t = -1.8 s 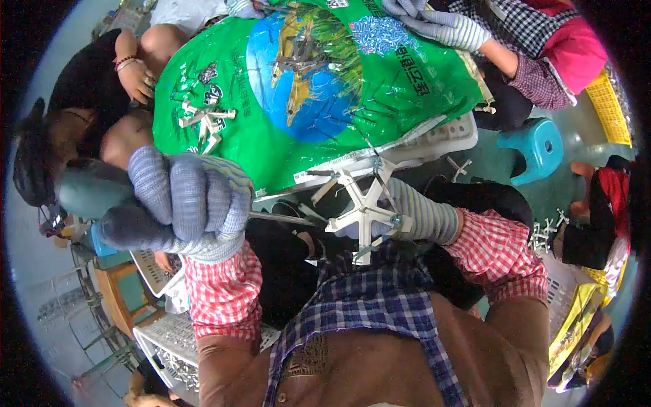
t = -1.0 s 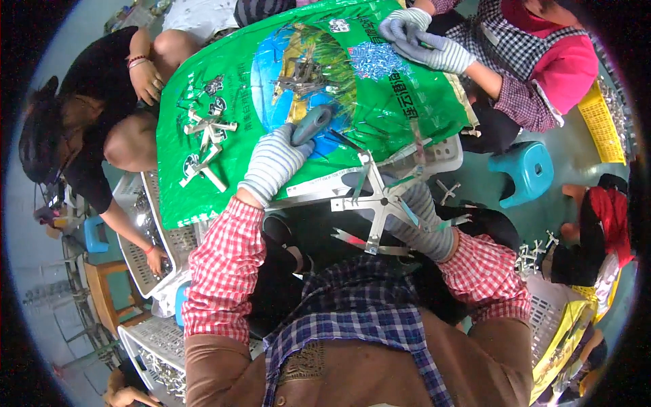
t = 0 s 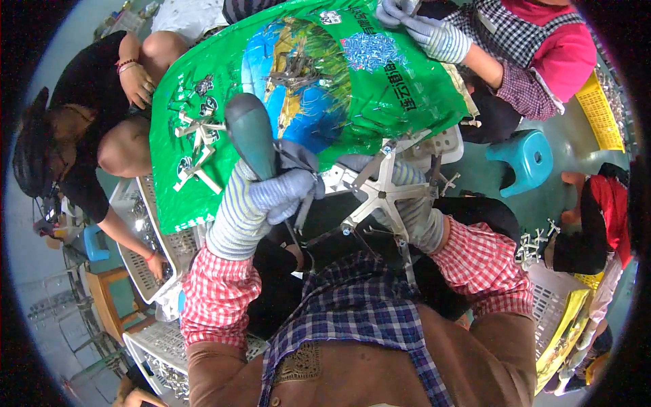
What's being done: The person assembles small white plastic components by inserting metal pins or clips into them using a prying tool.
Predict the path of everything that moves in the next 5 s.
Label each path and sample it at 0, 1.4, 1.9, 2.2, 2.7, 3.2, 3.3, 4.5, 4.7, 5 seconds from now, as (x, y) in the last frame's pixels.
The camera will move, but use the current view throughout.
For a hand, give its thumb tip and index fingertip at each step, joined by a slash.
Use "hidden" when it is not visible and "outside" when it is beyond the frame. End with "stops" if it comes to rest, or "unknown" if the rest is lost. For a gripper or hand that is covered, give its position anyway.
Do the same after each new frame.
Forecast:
green-handled screwdriver: (267, 178) (284, 183) (290, 187) (292, 197) (285, 186) (293, 185) (292, 186) (233, 168) (137, 205) (147, 233)
white five-armed plastic component: (382, 194) (379, 204) (376, 215) (379, 220) (373, 191) (370, 203) (373, 202) (377, 201) (371, 206) (368, 214)
thin metal clip: (303, 211) (321, 213) (319, 219) (310, 234) (312, 215) (327, 208) (327, 208) (314, 182) (311, 193) (314, 217)
left hand: (307, 178)/(306, 166) (319, 184)/(316, 176) (324, 195)/(322, 187) (324, 218)/(319, 198) (322, 192)/(322, 189) (327, 186)/(323, 179) (324, 184)/(320, 177) (253, 151)/(254, 160) (84, 205)/(125, 210) (70, 261)/(127, 256)
right hand: (364, 189)/(354, 169) (360, 197)/(352, 171) (359, 200)/(352, 177) (365, 224)/(352, 202) (362, 215)/(346, 188) (357, 196)/(348, 169) (354, 194)/(347, 170) (369, 196)/(350, 185) (344, 211)/(345, 200) (347, 208)/(338, 189)

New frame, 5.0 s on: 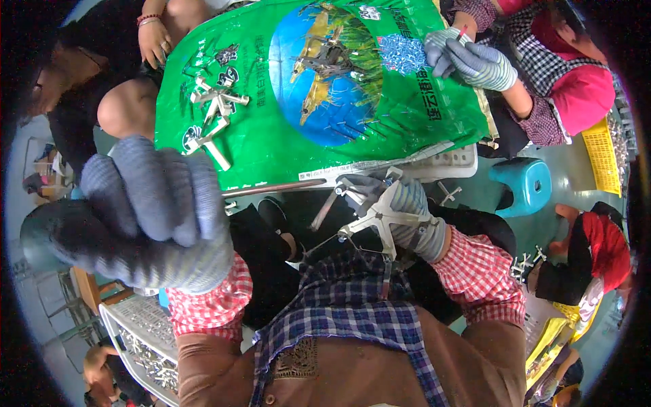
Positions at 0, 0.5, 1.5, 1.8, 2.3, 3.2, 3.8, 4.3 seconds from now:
green-handled screwdriver: (158, 209) (167, 209) (185, 183) (195, 174) (203, 170) (214, 167) (203, 163) (198, 130)
white five-armed plastic component: (379, 215) (378, 214) (378, 213) (379, 210) (380, 212) (382, 206) (370, 216) (395, 183)
thin metal clip: (324, 210) (313, 205) (337, 196) (331, 195) (345, 200) (316, 215) (308, 229) hidden
left hand: (51, 238)/(127, 236) (64, 234)/(156, 243) (115, 182)/(189, 199) (139, 139)/(202, 181) (133, 122)/(187, 172) (151, 113)/(194, 159) (120, 147)/(207, 164) (161, 97)/(213, 75)
right hand: (360, 205)/(353, 185) (363, 203)/(345, 184) (367, 221)/(361, 173) (370, 223)/(357, 193) (363, 222)/(352, 196) (375, 225)/(358, 199) (365, 237)/(345, 220) (381, 198)/(371, 179)

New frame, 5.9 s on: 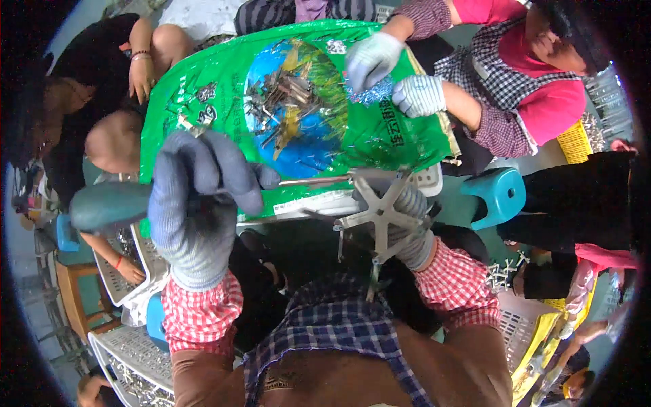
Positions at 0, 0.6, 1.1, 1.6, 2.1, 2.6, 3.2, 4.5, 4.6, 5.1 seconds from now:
green-handled screwdriver: (209, 193) (254, 227) (297, 263) (295, 207) (339, 269) (342, 260) (336, 261) (286, 183) (292, 204) (295, 263)
white five-armed plastic component: (380, 212) (403, 195) (426, 166) (428, 185) (447, 189) (437, 195) (442, 196) (438, 162) (448, 161) (517, 189)
left hand: (147, 156)/(202, 195) (279, 264)/(285, 243) (283, 299)/(317, 221) (290, 210)/(305, 193) (337, 277)/(352, 244) (349, 265)/(362, 236) (339, 269)/(356, 240) (303, 181)/(303, 188) (317, 209)/(308, 221) (294, 264)/(301, 252)
right hand: (367, 205)/(367, 179) (389, 171)/(388, 137) (428, 149)/(414, 127) (418, 159)/(422, 134) (452, 160)/(440, 138) (453, 165)/(433, 145) (426, 171)/(439, 141) (415, 160)/(419, 128) (423, 173)/(425, 142) (523, 212)/(514, 190)

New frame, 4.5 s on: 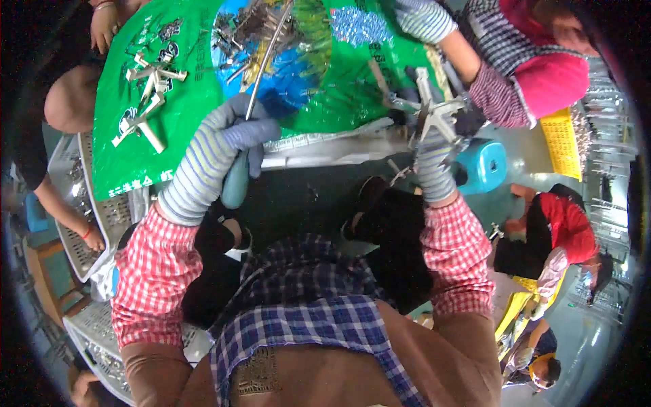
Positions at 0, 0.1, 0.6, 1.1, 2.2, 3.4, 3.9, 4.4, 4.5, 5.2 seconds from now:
green-handled screwdriver: (246, 122) (254, 149) (260, 219) hidden hidden (320, 135) (325, 142) (298, 94) (299, 100) (308, 137)
white five-armed plastic component: (432, 114) (445, 114) (516, 161) (501, 186) (406, 184) (388, 93) (400, 109) (422, 131) (412, 139) (421, 149)
left hand: (268, 120)/(268, 129) (284, 155)/(273, 170) (259, 220)/(267, 206) (296, 171)/(293, 157) (329, 170)/(326, 156) (349, 116)/(337, 69) (328, 121)/(348, 95) (325, 104)/(334, 75) (336, 120)/(341, 86) (361, 157)/(361, 127)
right hand: (405, 108)/(413, 74) (414, 124)/(418, 90) (520, 186)/(512, 161) (533, 245)/(528, 216) (421, 168)/(402, 147) (374, 122)/(367, 85) (381, 116)/(368, 86) (437, 125)/(392, 83) (425, 141)/(384, 93) (392, 150)/(387, 114)

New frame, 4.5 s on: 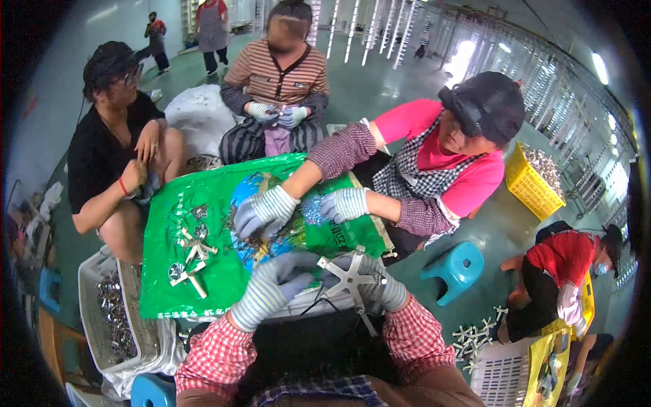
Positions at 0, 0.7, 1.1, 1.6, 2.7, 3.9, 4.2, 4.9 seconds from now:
green-handled screwdriver: (290, 271) (298, 289) (293, 296) (267, 269) (270, 282) (271, 297) (273, 289) (275, 292)
white five-armed plastic component: (350, 279) (366, 282) (354, 285) (358, 271) (324, 293) (337, 317) stops
thin metal clip: hidden hidden hidden hidden hidden (285, 324) (293, 312) (292, 316)
left hand: (308, 278)/(309, 261) (326, 295)/(324, 279) (323, 299)/(323, 286) (295, 267)/(292, 260) (304, 291)/(303, 284) (296, 316)/(295, 310) (300, 302)/(299, 296) (300, 305)/(298, 301)
right hand: (355, 278)/(332, 259) (350, 288)/(341, 268) (344, 300)/(337, 279) (359, 257)/(341, 249) (324, 296)/(312, 272) (327, 334)/(311, 316) (322, 318)/(314, 298) (322, 320)/(314, 303)

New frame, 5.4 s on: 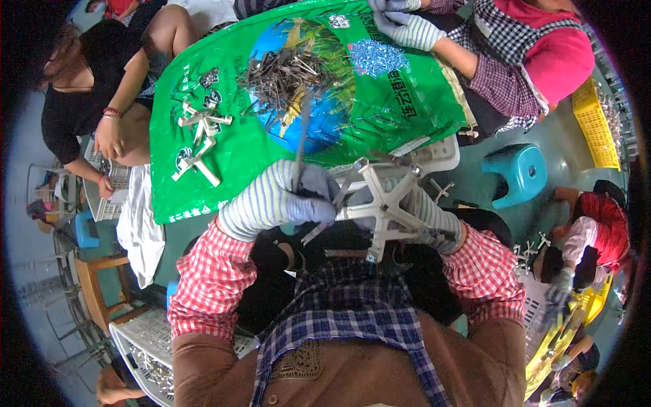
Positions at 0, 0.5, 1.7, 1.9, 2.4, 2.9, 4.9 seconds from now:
green-handled screwdriver: (295, 189) (304, 205) (311, 229) (311, 225) (301, 199) (290, 192) (299, 209)
white five-armed plastic component: (384, 208) (375, 228) (369, 246) (370, 235) (378, 214) (373, 219) (374, 221)
thin metal clip: (315, 232) (326, 238) (319, 263) (322, 255) (331, 228) (317, 216) (317, 238)
left hand: (334, 218)/(328, 211) (338, 224)/(333, 220) (331, 251)/(332, 243) (332, 248)/(334, 239) (338, 218)/(338, 203) (327, 197)/(327, 194) (333, 236)/(333, 229)
right hand: (385, 214)/(355, 195) (358, 248)/(354, 229) (366, 254)/(362, 245) (363, 255)/(346, 230) (368, 218)/(357, 197) (378, 230)/(363, 204) (371, 233)/(355, 209)

